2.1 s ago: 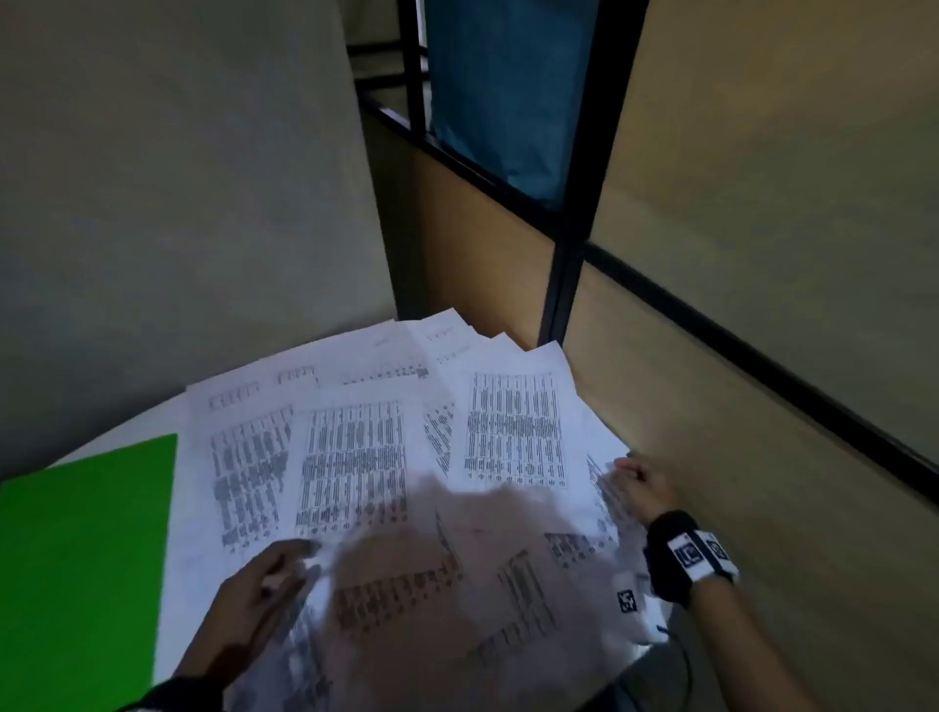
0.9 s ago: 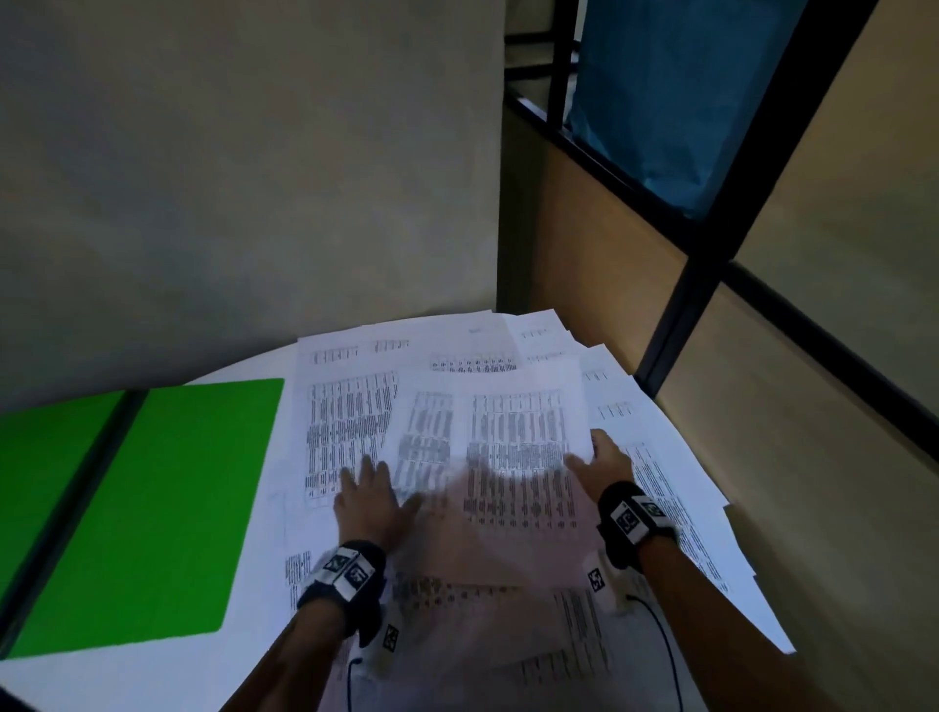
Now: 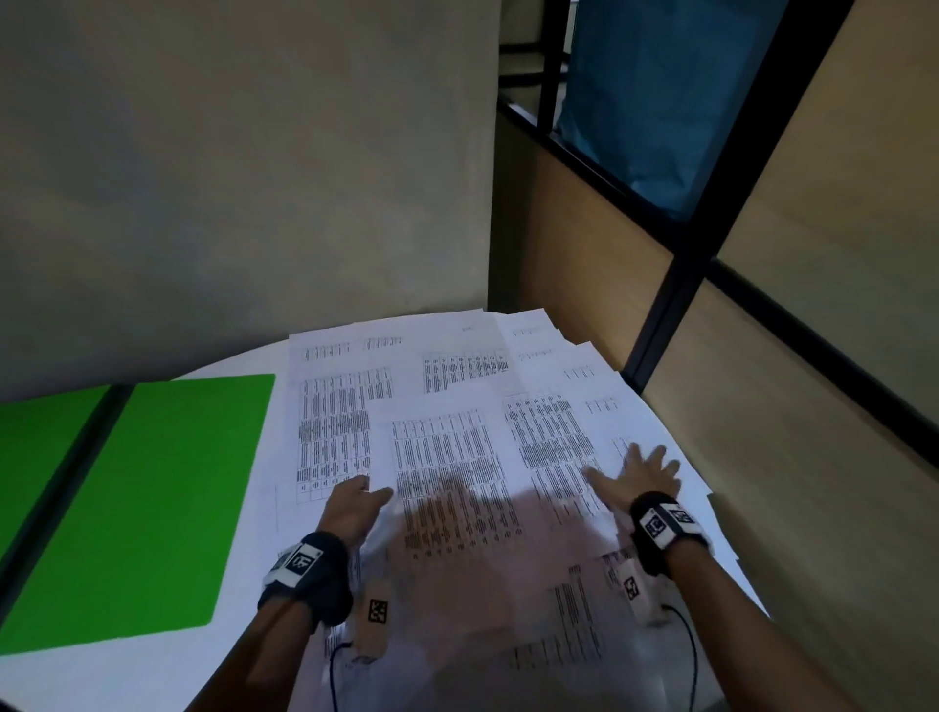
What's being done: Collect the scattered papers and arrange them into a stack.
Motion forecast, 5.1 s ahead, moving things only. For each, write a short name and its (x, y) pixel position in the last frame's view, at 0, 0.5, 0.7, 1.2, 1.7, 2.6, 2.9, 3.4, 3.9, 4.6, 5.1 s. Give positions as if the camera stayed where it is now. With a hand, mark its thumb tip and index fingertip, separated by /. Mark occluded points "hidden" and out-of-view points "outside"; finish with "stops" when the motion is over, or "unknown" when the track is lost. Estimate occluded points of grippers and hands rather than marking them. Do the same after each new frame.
stack of printed papers: (452, 484) (460, 487) (468, 490) (489, 491) (468, 485) (468, 490) (470, 500) (471, 506) (481, 505) (415, 513) (433, 512)
printed paper sheet: (668, 506) (649, 504) (641, 499) (657, 518) (653, 518) (653, 518) (653, 518) (653, 518) (653, 518) (646, 522) (602, 523)
left hand: (389, 494)/(375, 506) (408, 498)/(377, 506) (411, 502)/(409, 498) (437, 496)/(428, 492) (417, 485)/(406, 492) (430, 498)/(418, 485) (423, 510)/(391, 493) (424, 505)/(393, 474) (457, 502)/(437, 507) (364, 509)/(341, 526) (379, 509)/(366, 512)
right hand: (582, 469)/(635, 449) (618, 469)/(656, 453) (627, 478)/(674, 465) (575, 483)/(614, 471) (557, 493)/(577, 476) (521, 527)/(546, 475) (526, 508)/(593, 469) (494, 530)/(532, 459) (510, 555)/(553, 460) (519, 534)/(599, 494) (494, 556)/(521, 502)

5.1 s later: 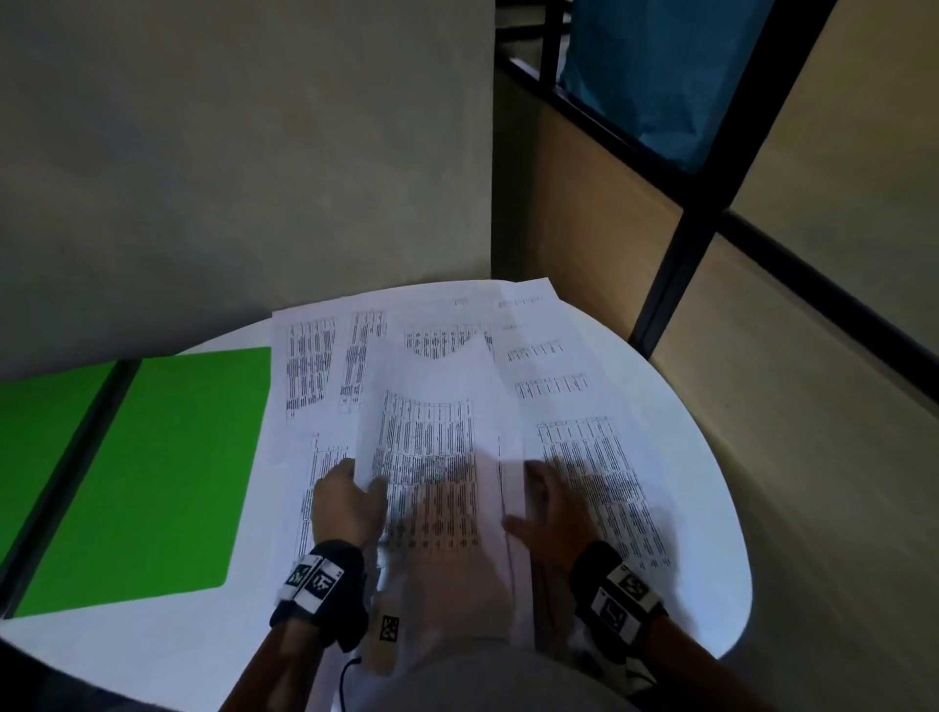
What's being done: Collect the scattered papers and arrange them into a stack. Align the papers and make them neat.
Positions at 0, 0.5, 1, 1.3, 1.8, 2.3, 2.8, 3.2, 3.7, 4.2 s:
stack of printed papers: (437, 477) (452, 477) (429, 358) (427, 282) (434, 408) (466, 431) (460, 357) (455, 319) (449, 356) (383, 369)
printed paper sheet: (605, 492) (605, 492) (605, 492) (605, 492) (605, 492) (605, 492) (605, 492) (605, 492) (605, 492) (584, 491)
left hand: (383, 475)/(370, 478) (413, 487)/(406, 487) (391, 411)/(383, 380) (382, 364)/(361, 327) (374, 393)/(378, 389) (396, 424)/(405, 425) (382, 360)/(390, 337) (376, 326)/(383, 325) (397, 376)/(400, 383) (331, 397)/(336, 421)
right hand: (499, 518)/(526, 466) (505, 487)/(509, 463) (533, 407)/(528, 369) (523, 360)/(532, 333) (497, 450)/(500, 424) (510, 424)/(514, 380) (537, 351)/(539, 300) (540, 322)/(540, 304) (486, 398)/(490, 401) (550, 460)/(553, 436)

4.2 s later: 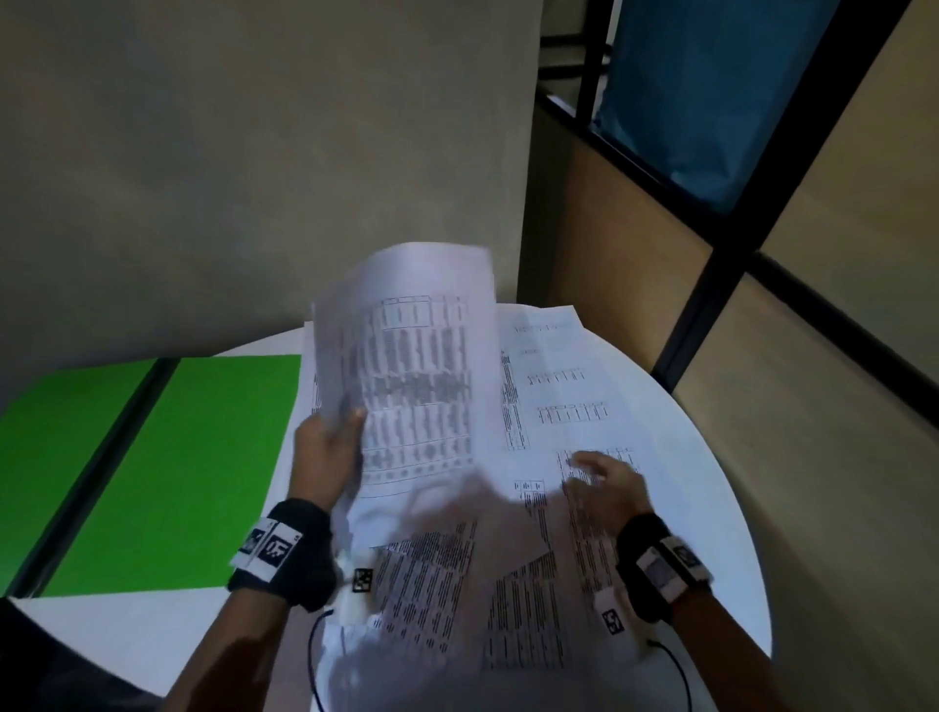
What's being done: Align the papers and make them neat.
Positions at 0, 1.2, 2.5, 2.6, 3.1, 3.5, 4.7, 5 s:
stack of printed papers: (411, 385) (417, 485) (438, 505) (439, 503) (435, 508) (413, 503) (420, 507) (407, 541)
printed paper sheet: (602, 521) (620, 496) (488, 491) (489, 489) (454, 507) hidden hidden hidden
printed paper sheets: hidden hidden (563, 424) (563, 424) (563, 424) (555, 421) (535, 341) (469, 416)
left hand: (359, 407)/(363, 431) (377, 489)/(353, 507) (359, 462)/(346, 476) (359, 462)/(347, 477) (386, 482)/(376, 474) (374, 495)/(343, 496) (384, 491)/(340, 497) (375, 500)/(364, 493)
right hand: (568, 487)/(571, 464) (634, 449)/(633, 422) (550, 455)/(551, 437) (553, 453)/(557, 436) (458, 498)/(494, 461) (551, 447)/(574, 430) (548, 331)/(581, 305) (545, 422)/(572, 389)

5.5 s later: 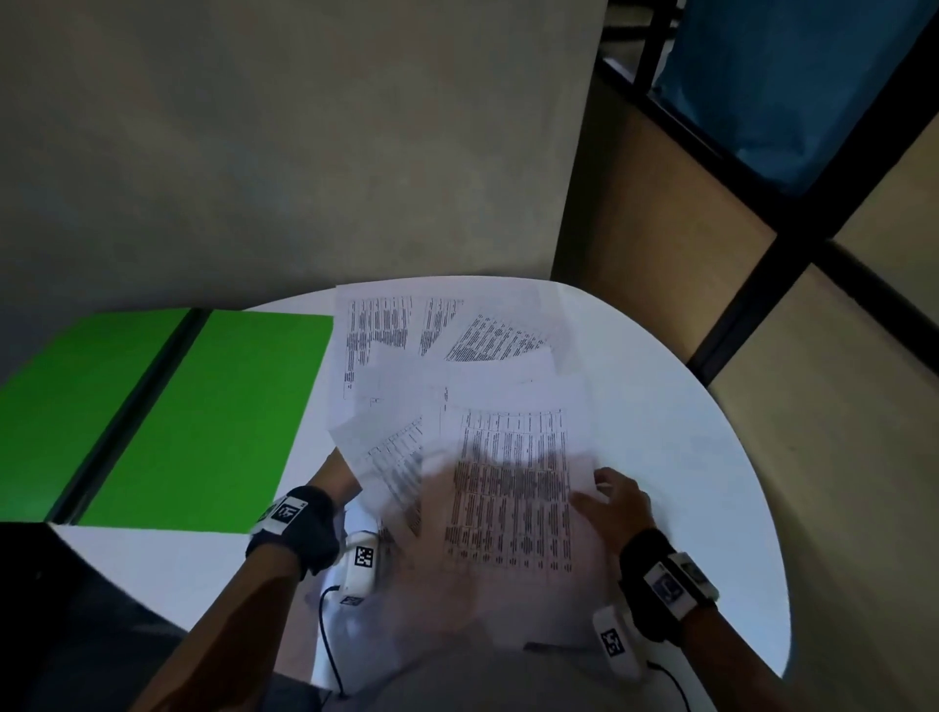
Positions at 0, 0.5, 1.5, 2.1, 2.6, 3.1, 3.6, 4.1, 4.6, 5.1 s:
stack of printed papers: (469, 492) (470, 496) (420, 499) (418, 491) (416, 493) (413, 502) (417, 502) (419, 508) (435, 516) (444, 503)
printed paper sheets: (511, 487) (480, 500) hidden hidden hidden hidden hidden hidden hidden hidden
printed paper sheet: hidden hidden (536, 464) (536, 464) (536, 464) (539, 448) (538, 446) (557, 449) (675, 328) (496, 454)
left hand: (397, 451)/(401, 445) (397, 446)/(357, 441) (379, 459)/(354, 449) (367, 457)/(327, 468) (364, 473)/(325, 491) (372, 473)/(335, 494) (370, 472)/(326, 487) (372, 470)/(307, 472) (397, 472)/(369, 465) (390, 466)/(382, 457)
right hand: (572, 494)/(580, 486) (545, 499)/(551, 487) (525, 516)/(553, 456) (521, 499)/(577, 442) (529, 471)/(593, 436) (510, 467)/(589, 419) (515, 464)/(594, 398) (586, 441)/(628, 412) (723, 349)/(714, 295) (539, 454)/(566, 427)

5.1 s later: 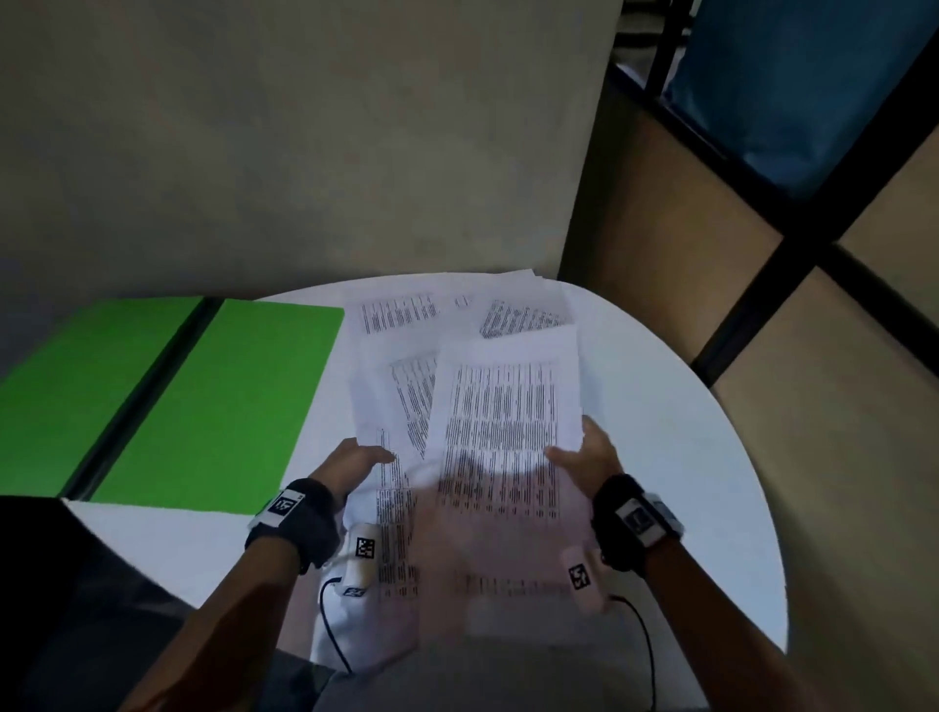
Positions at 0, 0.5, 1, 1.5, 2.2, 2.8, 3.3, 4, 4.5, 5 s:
stack of printed papers: (448, 492) (456, 482) (427, 465) (424, 487) (440, 487) (412, 457) (392, 445) (394, 449) (417, 450) (405, 465)
printed paper sheet: (502, 440) (476, 466) (556, 436) (529, 421) (443, 479) hidden hidden hidden hidden hidden
printed paper sheet: (519, 319) (519, 319) (519, 319) (519, 319) (519, 319) (519, 319) (512, 288) (501, 225) (408, 384) (395, 451)
left hand: (396, 454)/(388, 445) (403, 432)/(356, 437) (402, 469)/(395, 446) (394, 488)/(401, 459) (418, 455)/(381, 443) (376, 446)/(364, 447) (361, 433)/(337, 436) (362, 433)/(345, 432) (328, 413)/(331, 417) (347, 432)/(344, 428)
right hand: (543, 446)/(570, 422) (549, 465)/(555, 435) (643, 437)/(640, 420) (616, 417)/(613, 403) (486, 483)/(508, 450) (547, 427)/(597, 411) (523, 398)/(579, 361) (512, 333)/(513, 299) (477, 485)/(520, 434) (537, 441)/(594, 418)

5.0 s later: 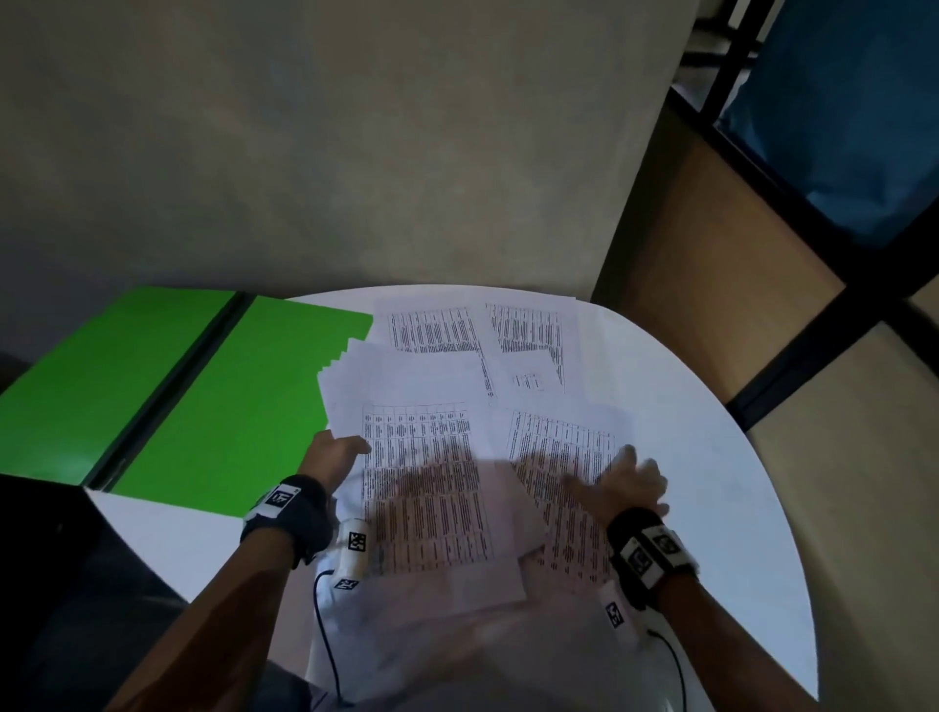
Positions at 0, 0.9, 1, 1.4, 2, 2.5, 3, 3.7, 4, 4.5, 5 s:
stack of printed papers: (423, 484) (422, 486) (423, 487) (423, 488) (423, 489) (441, 475) (418, 475) (405, 467) (406, 471) (408, 472) (414, 475)
printed paper sheet: (565, 484) (536, 464) (532, 462) (532, 454) (547, 418) (462, 459) (419, 465) (407, 456) (410, 459) (414, 467) (417, 475)
printed paper sheets: (469, 330) (469, 330) (469, 330) (469, 330) (469, 330) (469, 330) (469, 330) (469, 330) (472, 340) (487, 353) (533, 373)
left hand: (368, 446)/(364, 440) (365, 451)/(364, 445) (368, 450)/(362, 446) (372, 448)/(364, 449) (367, 449)/(368, 441) (366, 435)/(361, 442) (367, 456)/(359, 465) (351, 458)/(336, 443) (349, 461)/(345, 443) (353, 458)/(344, 441) (362, 456)/(344, 446)
right hand: (562, 474)/(622, 454) (529, 454)/(603, 403) (516, 450)/(584, 393) (520, 453)/(563, 373) (552, 420)/(546, 384) (486, 415)/(523, 397) (528, 420)/(548, 398) (498, 417)/(555, 374) (493, 427)/(559, 384) (508, 430)/(561, 373) (560, 408)/(580, 359)

